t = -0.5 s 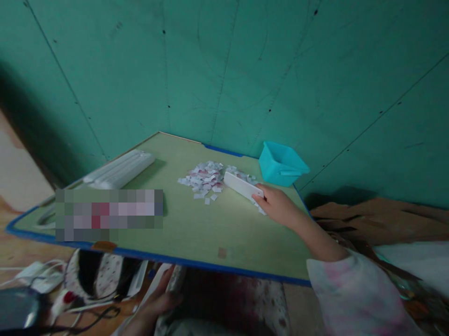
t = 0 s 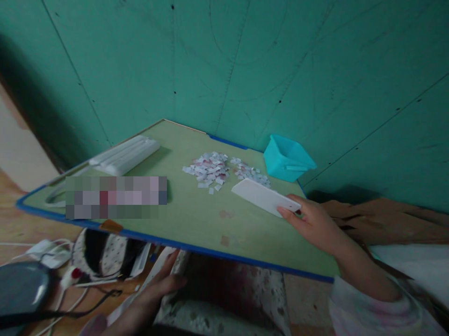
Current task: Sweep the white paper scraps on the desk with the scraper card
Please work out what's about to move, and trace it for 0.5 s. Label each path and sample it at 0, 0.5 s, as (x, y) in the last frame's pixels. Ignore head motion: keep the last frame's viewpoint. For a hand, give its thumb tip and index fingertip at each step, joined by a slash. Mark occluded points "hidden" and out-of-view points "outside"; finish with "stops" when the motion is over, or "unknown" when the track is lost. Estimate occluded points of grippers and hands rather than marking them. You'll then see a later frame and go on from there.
white scraper card: (265, 198) (235, 234)
right hand: (279, 209)/(274, 205) (262, 245)/(249, 242)

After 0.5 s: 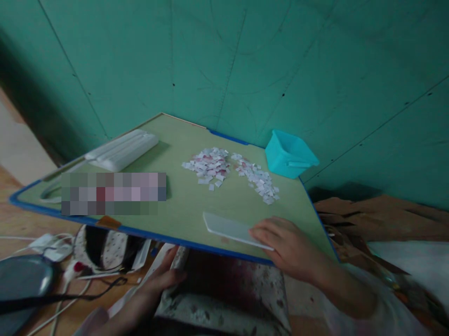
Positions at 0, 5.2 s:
white scraper card: (235, 231) (268, 208)
right hand: (263, 242)/(250, 239) (279, 202)/(272, 196)

